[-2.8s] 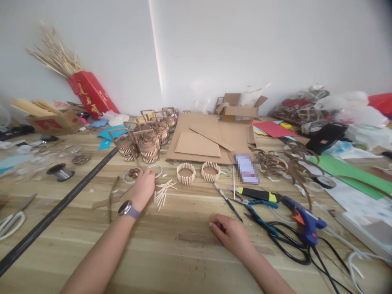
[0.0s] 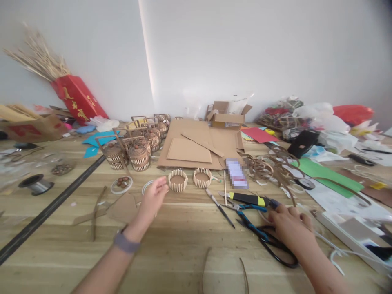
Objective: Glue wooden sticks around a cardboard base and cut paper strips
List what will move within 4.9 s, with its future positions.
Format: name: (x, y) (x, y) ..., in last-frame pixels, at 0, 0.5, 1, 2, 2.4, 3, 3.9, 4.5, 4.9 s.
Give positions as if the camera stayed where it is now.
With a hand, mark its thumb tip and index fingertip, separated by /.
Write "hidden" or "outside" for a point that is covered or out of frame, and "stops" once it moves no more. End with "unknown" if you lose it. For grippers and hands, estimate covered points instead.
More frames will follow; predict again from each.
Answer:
thin double-sided tape roll: hidden hidden hidden (234, 213) (226, 243) (215, 235) outside outside (308, 292)
brown paper strip: (243, 274) (243, 274) (243, 274) (243, 274) (243, 274) (243, 274) (215, 276) (221, 278) (211, 272)
right hand: (276, 221)/(271, 223) (275, 216)/(271, 220) (279, 214)/(273, 215) (243, 223)/(245, 212) (221, 245)/(220, 243) (225, 258)/(219, 253) outside outside (273, 280)/outside

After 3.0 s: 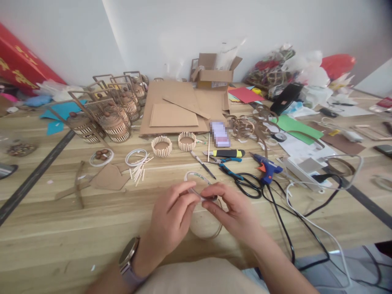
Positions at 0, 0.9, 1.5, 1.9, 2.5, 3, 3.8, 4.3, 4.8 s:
thin double-sided tape roll: (196, 185) (236, 222) (251, 226) (268, 211) (194, 227) stops
brown paper strip: (207, 238) (200, 214) (204, 214) (197, 212) (184, 214) (178, 216) (169, 218) stops
left hand: (191, 200)/(199, 202) (191, 211)/(195, 217) (177, 211)/(184, 213) (181, 229)/(187, 214) (188, 256)/(187, 225) (173, 252)/(173, 230) (166, 248)/(167, 234) (167, 249)/(167, 233) (164, 233)/(167, 219)
right hand: (205, 200)/(199, 198) (223, 225)/(226, 236) (230, 221)/(235, 228) (243, 208)/(251, 217) (171, 216)/(174, 222) (169, 216)/(172, 223) (172, 216)/(174, 225) (172, 216)/(174, 226) (172, 214)/(177, 224)

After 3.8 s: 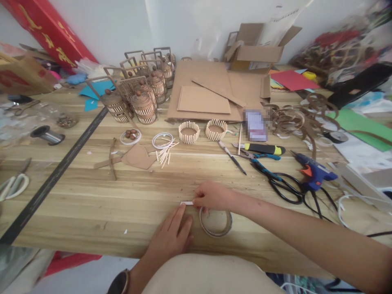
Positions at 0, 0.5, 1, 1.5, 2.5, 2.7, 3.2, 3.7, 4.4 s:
thin double-sided tape roll: (216, 220) (216, 220) (217, 218) (221, 223) (248, 218) (247, 219) (248, 218) (243, 217) (247, 215)
brown paper strip: (192, 204) (192, 205) (194, 203) (195, 203) (219, 205) (218, 205) (218, 205) (211, 205) (208, 203)
left hand: (188, 231)/(189, 218) (188, 231)/(189, 218) (187, 217)/(190, 205) (184, 213)/(191, 200) (187, 215)/(195, 203) (187, 216)/(195, 203) (186, 215)/(196, 204) (186, 210)/(188, 202) (196, 215)/(205, 205)
right hand: (196, 203)/(198, 212) (197, 203)/(198, 213) (197, 202)/(202, 212) (199, 202)/(207, 214) (226, 203)/(232, 209) (226, 202)/(229, 206) (227, 203)/(228, 205) (222, 203)/(224, 206) (228, 200)/(235, 211)

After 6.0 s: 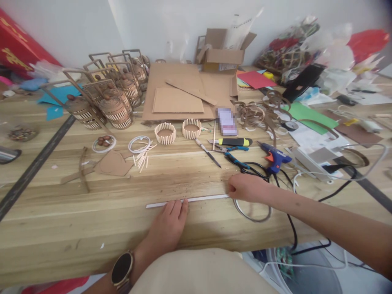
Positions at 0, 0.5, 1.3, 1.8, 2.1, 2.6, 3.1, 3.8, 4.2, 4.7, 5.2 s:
thin double-sided tape roll: (252, 206) (246, 205) (238, 206) (224, 199) (219, 193) (210, 182) (221, 176) (214, 175) stops
brown paper strip: (190, 200) (183, 199) (180, 197) (166, 203) (164, 205) (159, 196) (124, 189) (192, 155) (186, 176) (183, 172) (180, 169)
black scissors: (245, 167) (245, 167) (245, 167) (245, 167) (245, 167) (245, 167) (245, 167) (245, 167) (245, 167) (253, 182) (224, 199)
left hand: (176, 215)/(187, 202) (205, 216)/(211, 200) (174, 214)/(172, 191) (208, 197)/(211, 205) (203, 199)/(207, 206) (194, 193)/(197, 199) (164, 169)/(168, 174) (193, 184)/(196, 170) (187, 175)/(187, 172) (188, 175)/(173, 161) (192, 176)/(192, 179)
right hand: (234, 192)/(233, 195) (228, 193)/(228, 197) (223, 194)/(222, 202) (218, 196)/(216, 202) (217, 195)/(210, 198) (211, 195)/(205, 188) (215, 190)/(211, 191) (220, 177)/(218, 187) (232, 185)/(229, 188) (262, 189)/(257, 177) (227, 211)/(216, 188)

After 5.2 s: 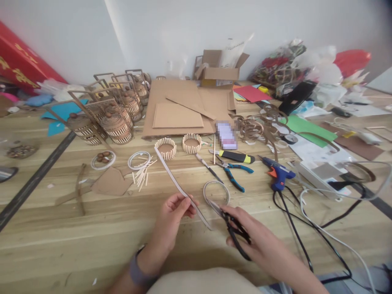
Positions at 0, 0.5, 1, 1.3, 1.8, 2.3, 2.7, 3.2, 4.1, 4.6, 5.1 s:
brown paper strip: (181, 190) (183, 194) (184, 195) (185, 196) (185, 197) (186, 199) (188, 199) (193, 206) (195, 206) (194, 208) (197, 209)
black scissors: (229, 223) (215, 225) (215, 226) (216, 227) (216, 225) (217, 226) (217, 226) (215, 225) (216, 226) (215, 226) (221, 223)
left hand: (193, 198)/(193, 201) (192, 196)/(190, 202) (193, 197)/(190, 203) (193, 198)/(191, 203) (198, 203)/(195, 205) (198, 204)/(196, 207) (197, 200)/(193, 205) (200, 206)/(194, 210) stops
right hand: (232, 238)/(220, 210) (208, 247)/(207, 220) (207, 244)/(206, 223) (211, 240)/(207, 224) (208, 238)/(208, 218) (207, 237)/(209, 224) (207, 238)/(210, 220) (205, 235)/(209, 222) (205, 234)/(210, 222) (201, 233)/(208, 223) (207, 220)/(212, 218)

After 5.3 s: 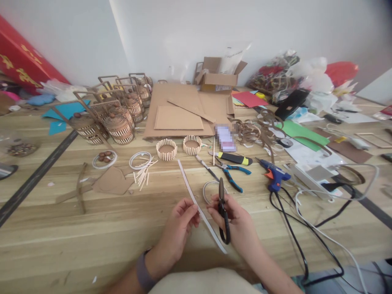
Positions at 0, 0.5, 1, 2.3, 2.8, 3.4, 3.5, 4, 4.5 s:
brown paper strip: (198, 207) (195, 208) (201, 209) (193, 206) (191, 201) (223, 192) (224, 194) (213, 199) (220, 198)
black scissors: (223, 210) (219, 189) (214, 206) (265, 211) (269, 214) stops
left hand: (201, 205)/(196, 211) (198, 203)/(193, 210) (194, 201)/(191, 202) (196, 198)/(197, 202) (194, 198)/(196, 199) (184, 195)/(183, 192) (189, 201)/(188, 194) (181, 201)/(184, 192) (188, 198)/(185, 204)
right hand: (208, 207)/(211, 202) (210, 189)/(211, 180) (201, 214)/(202, 202) (270, 210)/(265, 198) (230, 210)/(228, 215) (259, 191)/(254, 187) (254, 190)/(247, 180) (193, 193)/(197, 204) (192, 196)/(194, 203)

